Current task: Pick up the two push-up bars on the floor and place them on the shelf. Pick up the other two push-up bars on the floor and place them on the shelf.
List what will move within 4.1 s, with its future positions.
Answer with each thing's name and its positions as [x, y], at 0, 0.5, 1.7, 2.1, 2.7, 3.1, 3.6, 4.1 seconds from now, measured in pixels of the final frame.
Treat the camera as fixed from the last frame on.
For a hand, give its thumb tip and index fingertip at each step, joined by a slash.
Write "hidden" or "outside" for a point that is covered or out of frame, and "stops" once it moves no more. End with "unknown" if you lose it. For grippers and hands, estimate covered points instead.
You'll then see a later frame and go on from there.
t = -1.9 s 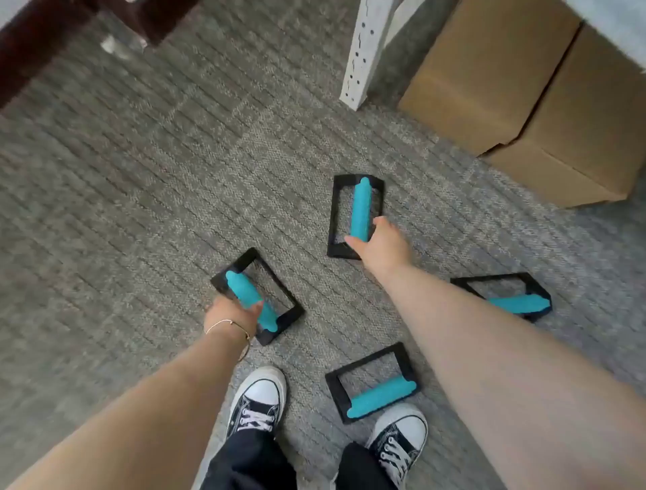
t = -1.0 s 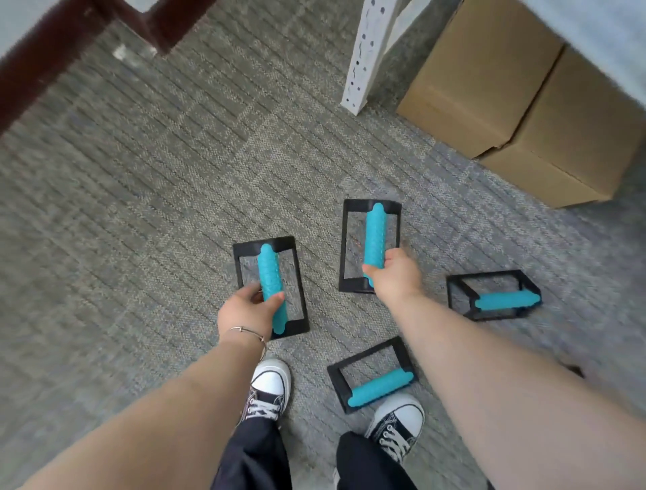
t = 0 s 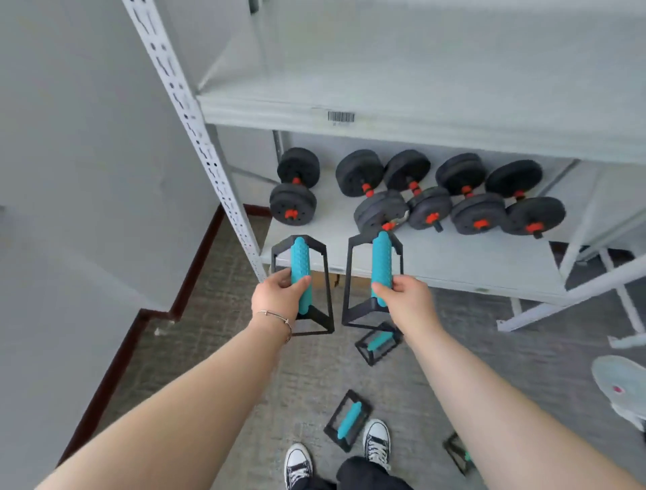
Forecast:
black push-up bar with teal grip: [302, 283] [322, 133] [289, 42] [288, 31] [280, 35] stops
black push-up bar with teal grip: [374, 278] [427, 137] [351, 46] [349, 35] [343, 38] stops
left hand: [308, 273]/[291, 265] [326, 98]/[317, 99] outside/[283, 6] [282, 2]/[272, 3] [358, 158]/[344, 120] [366, 268]/[350, 238] [348, 378]/[331, 352] [357, 413]/[343, 401]
right hand: [371, 283]/[377, 289] [452, 119]/[451, 133] [344, 6]/[350, 26] [349, 6]/[372, 2] [413, 156]/[427, 121] [415, 269]/[425, 242] [396, 347]/[398, 325] [379, 364]/[376, 346]

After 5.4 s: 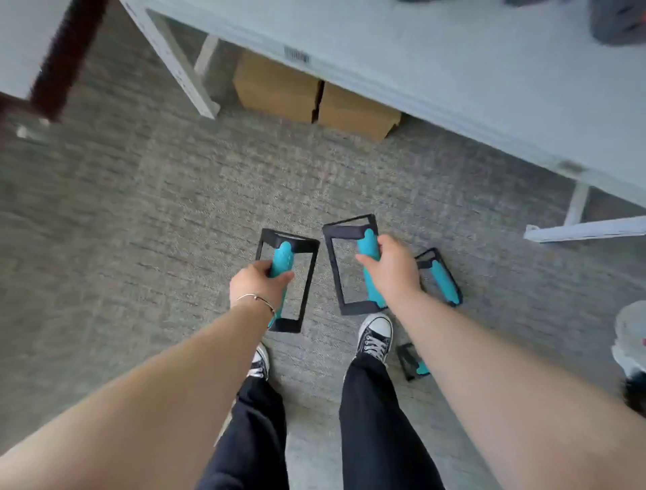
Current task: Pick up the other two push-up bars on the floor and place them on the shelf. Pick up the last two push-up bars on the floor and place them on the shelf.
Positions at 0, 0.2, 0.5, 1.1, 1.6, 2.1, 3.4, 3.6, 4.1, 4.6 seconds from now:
black push-up bar with teal grip: [286, 279] [276, 265] [321, 121] hidden hidden hidden hidden hidden hidden hidden
black push-up bar with teal grip: [358, 265] [382, 279] hidden hidden hidden hidden hidden hidden hidden hidden
left hand: [291, 267]/[279, 266] [287, 239]/[271, 237] unknown
right hand: [358, 255]/[373, 249] [384, 251]/[405, 250] unknown

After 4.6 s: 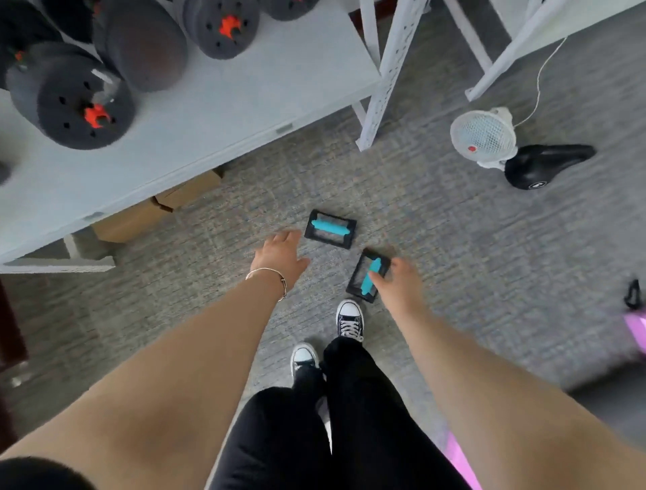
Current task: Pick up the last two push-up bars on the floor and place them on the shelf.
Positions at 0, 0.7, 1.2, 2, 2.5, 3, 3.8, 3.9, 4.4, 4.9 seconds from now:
black push-up bar with teal grip: [331, 228] [331, 228] [332, 228] [331, 223] [297, 65] hidden outside outside outside outside
black push-up bar with teal grip: [369, 275] [369, 275] [368, 273] [387, 250] [465, 70] hidden outside outside outside outside
left hand: [306, 259]/[295, 228] [327, 247]/[327, 226] [331, 233]/[333, 222] [342, 220]/[326, 218] outside/[276, 29] unknown
right hand: [366, 272]/[385, 267] [359, 273]/[369, 281] [365, 271]/[370, 277] [381, 244]/[389, 252] [493, 10]/[487, 37] unknown

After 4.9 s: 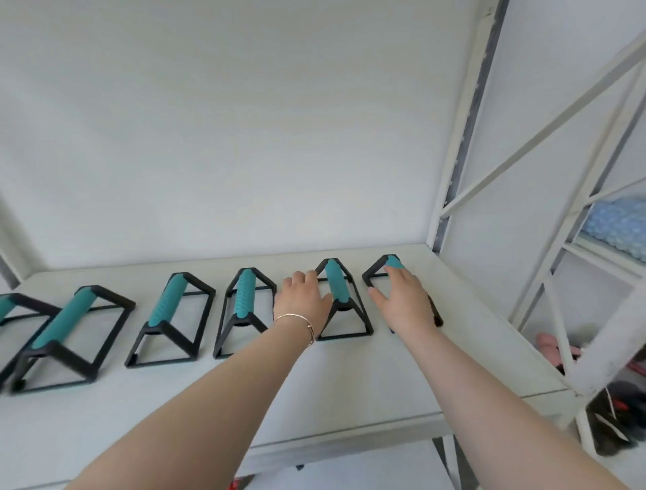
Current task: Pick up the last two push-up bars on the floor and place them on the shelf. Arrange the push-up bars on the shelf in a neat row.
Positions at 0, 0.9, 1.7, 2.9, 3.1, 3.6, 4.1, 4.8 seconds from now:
black push-up bar with teal grip: [18, 321] [18, 321] [18, 321] [29, 284] [40, 280] [61, 280] [69, 277] [71, 278]
black push-up bar with teal grip: [71, 331] [71, 331] [71, 331] [138, 255] [144, 253] [158, 273] [161, 270] [164, 269]
left hand: [325, 291]/[312, 280] [130, 383]/[97, 340] outside [10, 276]/[31, 261] [23, 273]/[43, 258] [47, 271]/[65, 258] [55, 268]/[73, 256] [57, 267]/[73, 254]
right hand: [372, 287]/[387, 268] [222, 363]/[240, 316] [27, 321]/[85, 298] [120, 247]/[123, 236] [128, 244]/[127, 236] [146, 266]/[145, 256] [149, 261]/[148, 250] [151, 260]/[152, 247]

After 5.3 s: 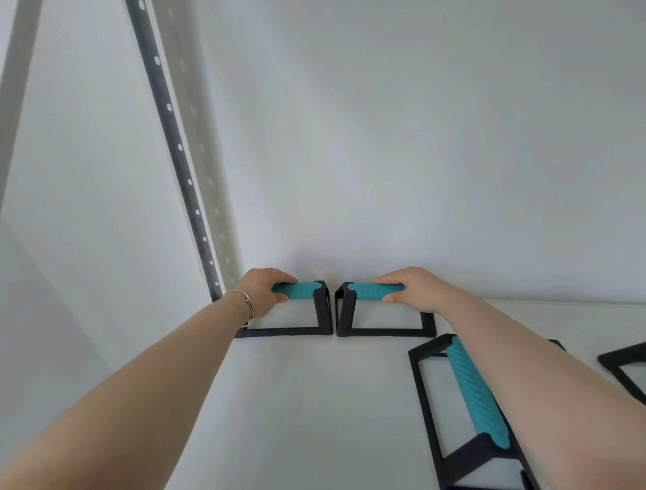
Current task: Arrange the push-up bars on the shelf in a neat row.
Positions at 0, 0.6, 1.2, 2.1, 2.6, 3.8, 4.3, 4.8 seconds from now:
black push-up bar with teal grip: [473, 407] [473, 407] [473, 407] [473, 407] [473, 407] [477, 410] [436, 413] [305, 415]
black push-up bar with teal grip: [555, 348] [555, 348] [555, 348] [555, 348] [555, 348] [560, 409] [555, 404] [452, 388]
left hand: [281, 293]/[294, 279] [280, 294]/[295, 280] [280, 294]/[294, 280] [279, 294]/[294, 280] [279, 293]/[294, 279] [492, 369]/[431, 346] [469, 397]/[428, 373] [331, 404]/[321, 378]
right hand: [386, 299]/[376, 280] [385, 300]/[376, 281] [386, 301]/[375, 282] [388, 299]/[376, 282] [386, 299]/[376, 281] [543, 373]/[578, 362] [547, 387]/[558, 378] [449, 386]/[432, 359]

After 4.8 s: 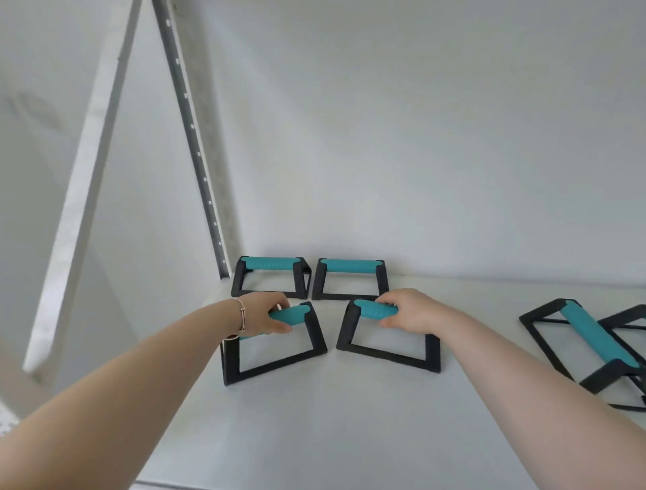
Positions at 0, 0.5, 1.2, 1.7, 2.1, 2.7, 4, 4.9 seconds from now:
black push-up bar with teal grip: [275, 335] [257, 312] [262, 307] [262, 307] [262, 307] [261, 307] [271, 309] [271, 309]
black push-up bar with teal grip: [390, 329] [355, 316] [351, 313] stops
black push-up bar with teal grip: [591, 347] [591, 347] [591, 347] [591, 347] [591, 347] [591, 347] [591, 347] [543, 350]
black push-up bar with teal grip: [628, 328] [628, 328] [628, 328] [628, 328] [628, 328] [628, 328] [628, 328] [630, 354]
left hand: [293, 328]/[289, 315] [263, 304]/[274, 293] [282, 297]/[284, 292] [281, 297]/[285, 292] [282, 297]/[284, 293] [282, 296]/[284, 294] [541, 306]/[512, 267] [603, 341]/[557, 319]
right hand: [382, 323]/[375, 308] [333, 310]/[331, 299] [325, 303]/[328, 295] [325, 304]/[332, 290] [324, 302]/[331, 289] [324, 302]/[331, 287] [598, 315]/[633, 286] [645, 333]/outside

